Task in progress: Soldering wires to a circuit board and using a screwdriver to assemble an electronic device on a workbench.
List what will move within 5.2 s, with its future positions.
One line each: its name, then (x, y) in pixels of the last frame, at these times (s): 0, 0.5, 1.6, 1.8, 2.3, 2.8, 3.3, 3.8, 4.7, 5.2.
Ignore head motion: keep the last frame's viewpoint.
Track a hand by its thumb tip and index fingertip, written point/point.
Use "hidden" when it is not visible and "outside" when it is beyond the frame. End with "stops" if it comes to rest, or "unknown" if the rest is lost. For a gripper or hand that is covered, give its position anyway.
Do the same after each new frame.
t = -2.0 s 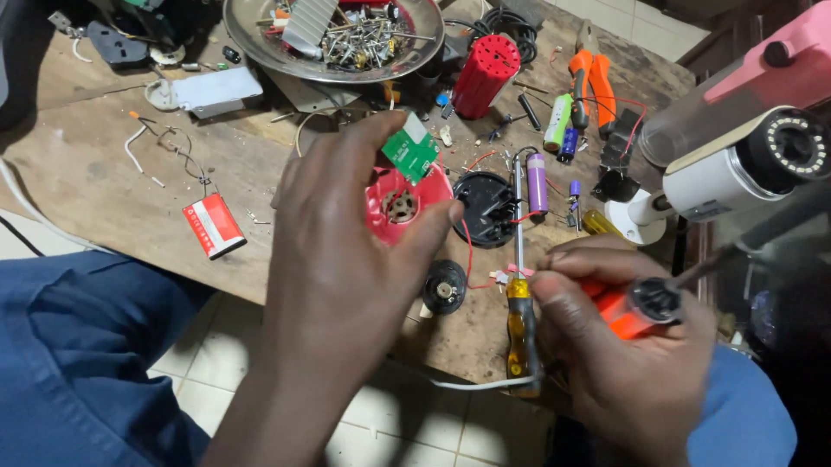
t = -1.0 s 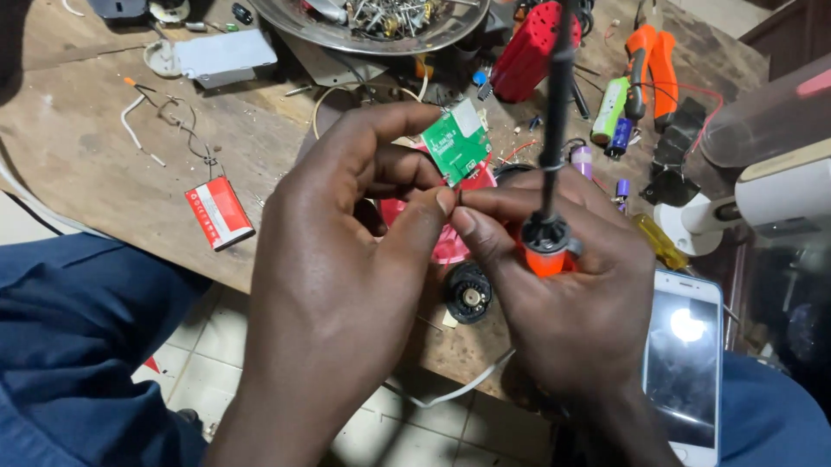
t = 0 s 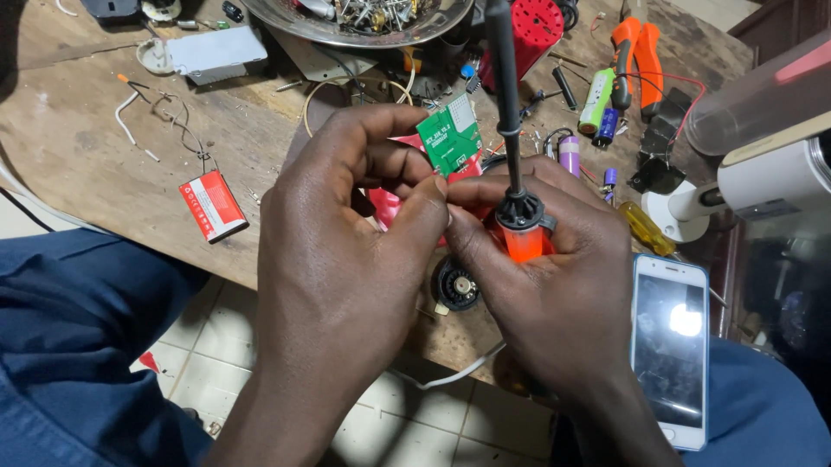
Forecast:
orange-handled soldering iron: (519, 211) (515, 210) (512, 216) (515, 214) (519, 222) (522, 222) (525, 218) (522, 218) (576, 283) (571, 283)
green circuit board: (451, 136) (448, 136) (439, 136) (437, 135) (438, 137) (442, 139) (446, 139) (442, 140) (426, 128) (427, 126)
left hand: (423, 187)/(428, 122) (420, 188)/(430, 124) (420, 188)/(427, 116) (420, 190)/(420, 108) (419, 193)/(431, 120) (415, 185)/(438, 121) (423, 191)/(435, 120) (428, 190)/(437, 123) (404, 178)/(429, 161) (404, 179)/(429, 167)
right hand: (445, 205)/(445, 196) (443, 202)/(444, 205) (437, 208)/(438, 207) (438, 208)/(441, 205) (444, 216)/(440, 205) (439, 216)/(441, 211) (443, 214)/(445, 210) (439, 219)/(445, 213) (564, 314)/(607, 337) (558, 308)/(597, 339)

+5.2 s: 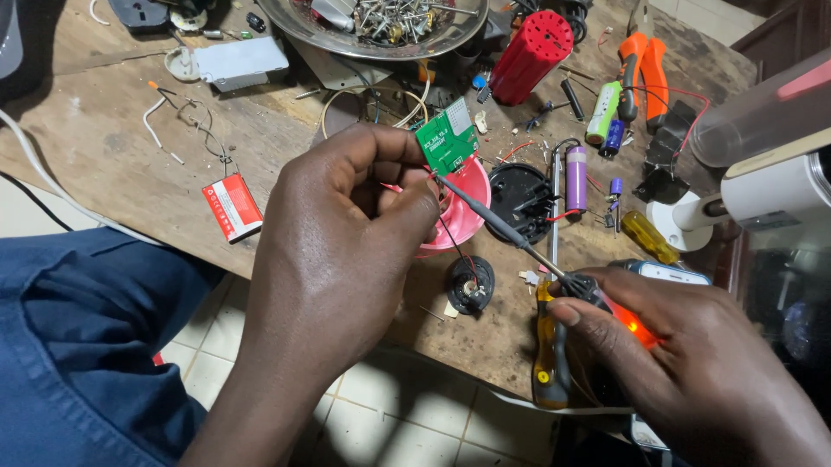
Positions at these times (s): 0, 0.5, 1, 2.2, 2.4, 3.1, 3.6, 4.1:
orange-handled soldering iron: (578, 288) (573, 293) (576, 297) (579, 305) (577, 307) (577, 307) (577, 307) (584, 300)
green circuit board: (447, 137) (448, 139) (452, 138) (457, 145) stops
left hand: (423, 187)/(447, 175) (422, 186)/(446, 177) (423, 188)/(432, 143) (426, 198)/(444, 171) (426, 200)/(446, 172) (430, 195)/(444, 171) (432, 195)/(444, 166) (439, 197)/(448, 174)
right hand: (566, 312)/(603, 342) (561, 325)/(580, 334) (562, 332)/(606, 356) (563, 330)/(594, 353) (561, 333)/(611, 367) (562, 332)/(620, 377) (559, 333)/(609, 368) (566, 327)/(595, 348)

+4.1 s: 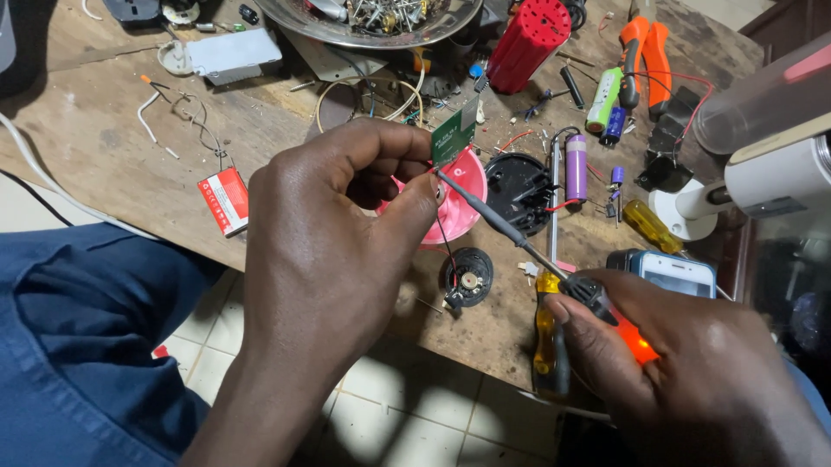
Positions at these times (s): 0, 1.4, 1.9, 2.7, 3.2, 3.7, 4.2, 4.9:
orange-handled soldering iron: (583, 289) (579, 295) (579, 291) (600, 258) (599, 222) (557, 213) (577, 202) (593, 205)
green circuit board: (453, 131) (451, 128) (453, 129) (448, 131) (456, 134) (474, 151) (471, 132) (456, 144)
small black speaker with wires: (467, 276) (467, 276) (467, 276) (467, 276) (467, 276) (466, 287) (465, 271) (469, 246)
left hand: (430, 184)/(440, 160) (421, 180)/(438, 157) (422, 182)/(442, 154) (418, 182)/(434, 153) (427, 186)/(436, 141) (444, 201)/(453, 159) (387, 197)/(398, 186) (417, 259)/(380, 257)
right hand: (565, 317)/(596, 338) (564, 323)/(618, 366) (563, 318)/(577, 317) (578, 285)/(614, 339) (500, 247)/(523, 242) (466, 233)/(516, 257) (476, 228)/(534, 251) (502, 226)/(551, 247)

